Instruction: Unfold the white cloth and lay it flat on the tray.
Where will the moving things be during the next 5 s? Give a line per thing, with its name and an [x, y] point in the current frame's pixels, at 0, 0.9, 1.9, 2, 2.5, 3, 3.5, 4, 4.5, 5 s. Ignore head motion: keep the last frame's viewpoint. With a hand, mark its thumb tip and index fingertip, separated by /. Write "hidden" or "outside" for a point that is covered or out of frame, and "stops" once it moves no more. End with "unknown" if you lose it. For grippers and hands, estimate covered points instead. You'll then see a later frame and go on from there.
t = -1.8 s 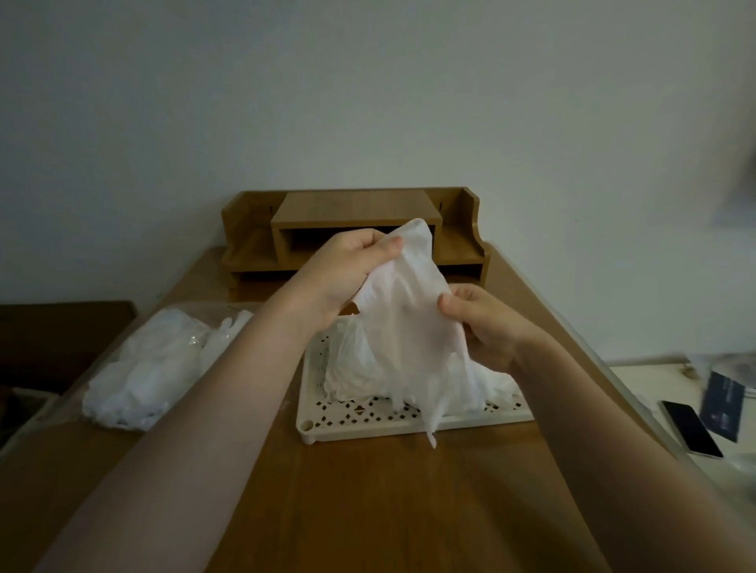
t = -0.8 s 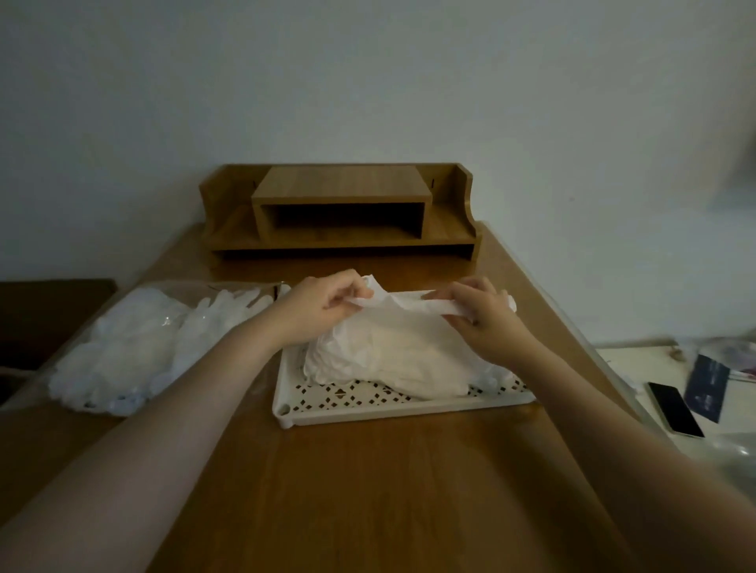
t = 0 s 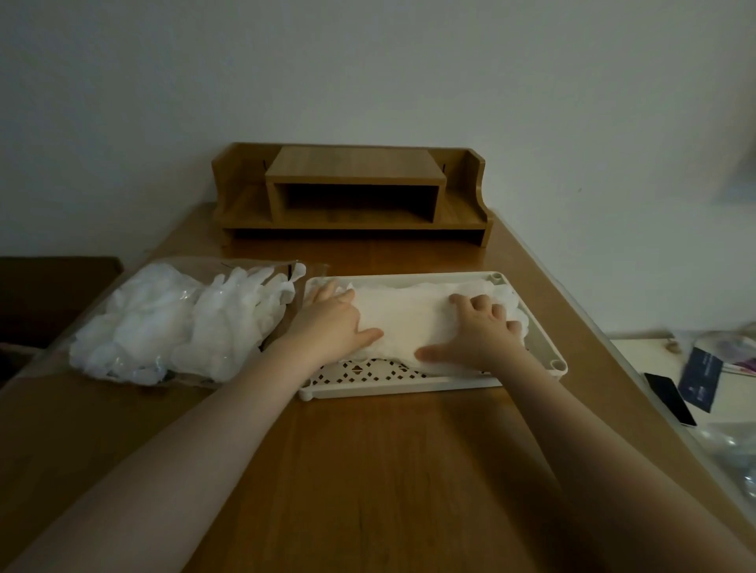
white disposable glove: [410, 317] [429, 314] [429, 314] [429, 314] [429, 314] [429, 314] [429, 314] [429, 314] hidden hidden
white disposable glove: hidden [256, 309] [297, 294] [317, 272] [375, 270] [368, 313] [410, 265] [450, 239] [429, 302] [410, 318]
left hand: [384, 330]/[349, 349] [239, 315]/[238, 308] [252, 323]/[265, 315] [255, 324]/[266, 312] [334, 314]/[334, 291] [370, 259]/[373, 277] [400, 232]/[403, 233] [391, 202]/[395, 220] [382, 302]/[381, 307] [364, 326]/[362, 331]
right hand: [415, 347]/[449, 298] [296, 300]/[278, 285] [346, 245]/[328, 236] [370, 234]/[350, 219] [406, 235]/[402, 220] [353, 292]/[356, 251] [451, 235]/[431, 243] [487, 213]/[476, 227] [475, 301]/[455, 301] [477, 333]/[462, 307]

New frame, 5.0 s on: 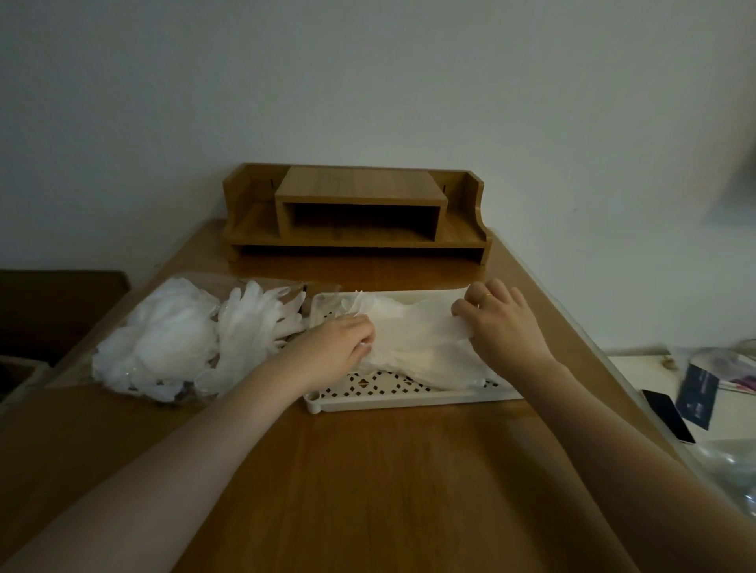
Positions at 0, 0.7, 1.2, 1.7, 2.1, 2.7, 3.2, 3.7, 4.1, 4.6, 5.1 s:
white disposable glove: [416, 333] [417, 334] [406, 331] [443, 328] stops
white disposable glove: hidden hidden hidden hidden [256, 331] [285, 314] [283, 300] [282, 294] [296, 293] [346, 289] [335, 276]
left hand: [371, 341]/[369, 346] [383, 334]/[358, 358] [381, 337]/[355, 356] [292, 286]/[301, 287] [295, 299]/[304, 302] [300, 321]/[298, 312] [290, 289]/[292, 295] [293, 277]/[298, 284] [296, 293]/[304, 286] [274, 291]/[289, 290] [328, 288]/[342, 276]
right hand: [479, 349]/[464, 323] [431, 295]/[452, 306] [412, 343]/[425, 301] [311, 299]/[312, 311] [302, 329]/[297, 319] [320, 274]/[316, 283] [295, 314]/[303, 287] [315, 294]/[304, 285] [327, 268]/[321, 285] [386, 253]/[378, 256] [397, 214]/[373, 240]

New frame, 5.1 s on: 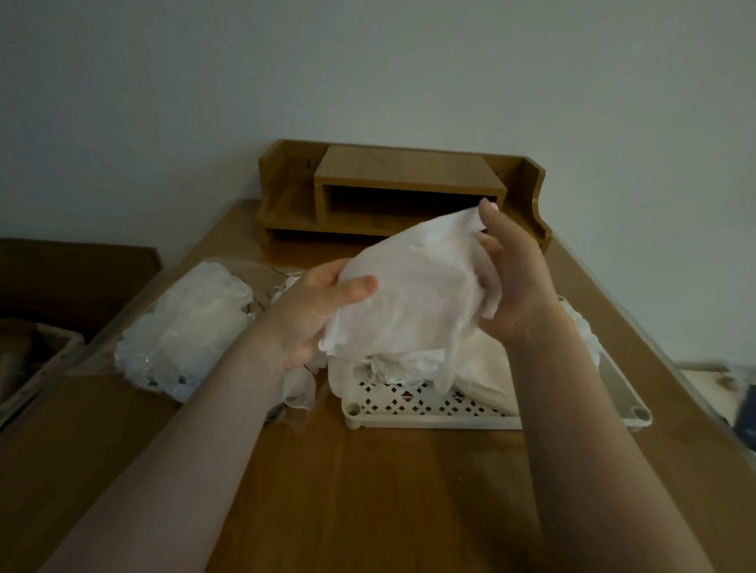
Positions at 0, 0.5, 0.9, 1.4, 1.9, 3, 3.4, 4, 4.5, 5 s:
white disposable glove: [413, 289] [522, 297] [527, 341] [486, 339] [490, 347] [456, 368] stops
white disposable glove: hidden hidden hidden hidden hidden [337, 297] [351, 289] [397, 291] [408, 270] [465, 330]
left hand: [386, 294]/[395, 276] [417, 264]/[432, 260] [422, 303]/[420, 310] [411, 299]/[406, 309] [414, 307]/[398, 302] [362, 267]/[358, 264] [349, 239]/[362, 250] [386, 315]/[395, 300] [347, 229]/[356, 230] [410, 252]/[428, 250]
right hand: [468, 205]/[433, 234] [562, 243]/[529, 258] [540, 279]/[542, 311] [476, 317]/[473, 316] [510, 363]/[514, 365] [364, 253]/[352, 267] [358, 278]/[356, 275] [460, 241]/[450, 246] [474, 214]/[453, 236] [488, 303]/[457, 309]

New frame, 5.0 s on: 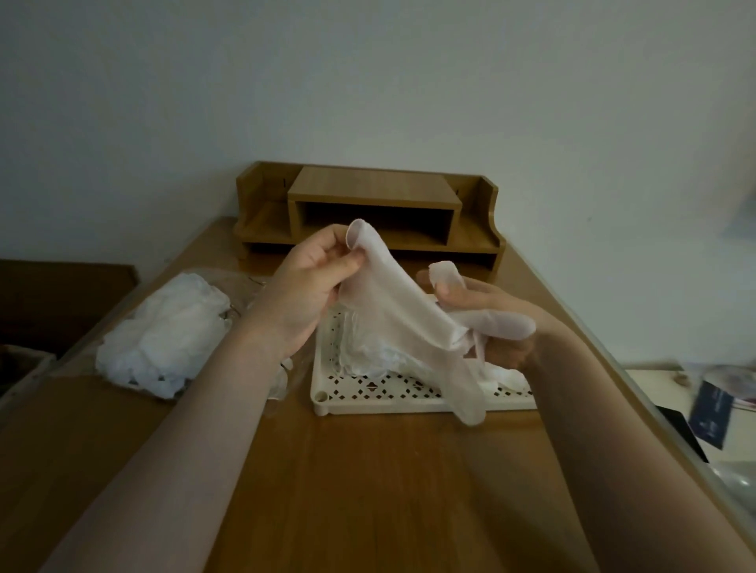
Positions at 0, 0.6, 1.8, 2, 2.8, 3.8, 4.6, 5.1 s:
white disposable glove: [408, 313] [439, 316] [443, 329] [436, 338] stops
white disposable glove: hidden hidden hidden hidden hidden [268, 338] [273, 322] [303, 308]
left hand: [364, 252]/[377, 249] [413, 260]/[375, 257] [383, 291]/[366, 280] [403, 282]/[392, 238] [388, 306]/[371, 278] [272, 274]/[289, 266] [273, 285]/[272, 291] [268, 322]/[269, 332]
right hand: [422, 288]/[404, 299] [457, 310]/[462, 314] [466, 282]/[471, 288] [456, 273]/[446, 275] [420, 302]/[429, 302] [275, 293]/[281, 319] [257, 297]/[283, 280] [325, 288]/[316, 268]

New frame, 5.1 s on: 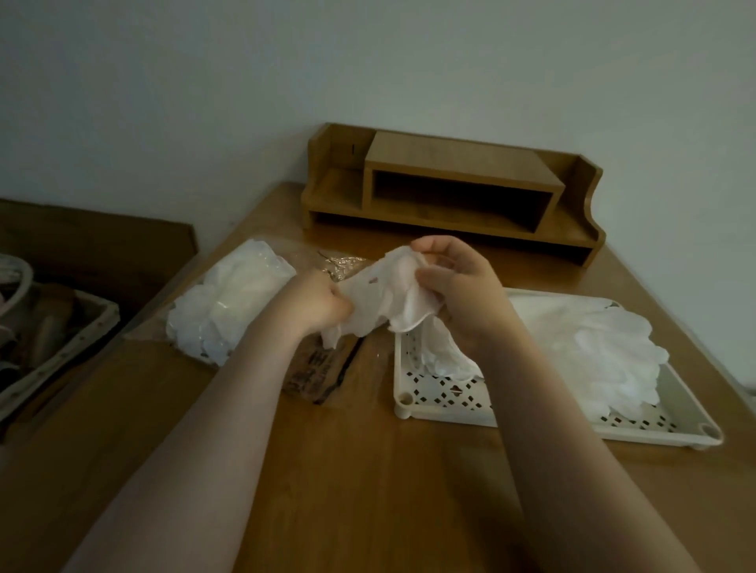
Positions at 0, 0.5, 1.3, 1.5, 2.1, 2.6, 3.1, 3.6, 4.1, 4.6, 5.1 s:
white disposable glove: [384, 293] [417, 252] [459, 305] [490, 320] [530, 304] [541, 277] [540, 270] [516, 333] [523, 366] [511, 334] [553, 338]
left hand: [340, 303]/[340, 314] [478, 253]/[458, 212] [440, 218]/[466, 235] [444, 229]/[467, 247] [507, 221]/[528, 240] [490, 213]/[496, 216] [498, 247]/[505, 259] [485, 318]/[478, 345] [526, 303]/[545, 268] [505, 362]/[458, 290] [406, 277]/[418, 261]
right hand: [415, 274]/[408, 250] [478, 216]/[435, 212] [493, 257]/[491, 285] [499, 252]/[493, 278] [568, 248]/[549, 279] [614, 256]/[600, 273] [594, 250]/[590, 278] [586, 353]/[598, 382] [521, 320]/[499, 312] [531, 368]/[585, 312] [465, 294]/[467, 276]

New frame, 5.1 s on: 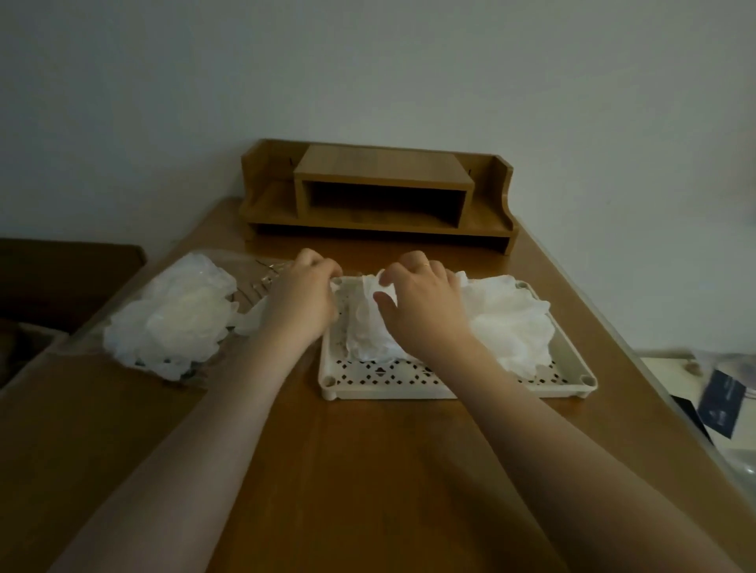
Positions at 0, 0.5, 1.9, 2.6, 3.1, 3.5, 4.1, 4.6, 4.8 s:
white disposable glove: [254, 317] [283, 322] [398, 321] [487, 286] [482, 236] [452, 268] [456, 322] [441, 319] [444, 324]
left hand: [326, 275]/[339, 260] [307, 303]/[303, 285] [366, 271]/[368, 277] [423, 244]/[431, 230] [430, 253]/[431, 201] [397, 277]/[414, 275] [420, 328]/[396, 350] [414, 315]/[381, 293] [423, 338]/[372, 283]
right hand: [373, 284]/[378, 269] [323, 294]/[325, 292] [411, 275]/[402, 294] [513, 229]/[492, 247] [498, 209]/[496, 211] [474, 266]/[468, 266] [485, 285]/[488, 335] [430, 325]/[475, 284] [446, 358]/[483, 294]

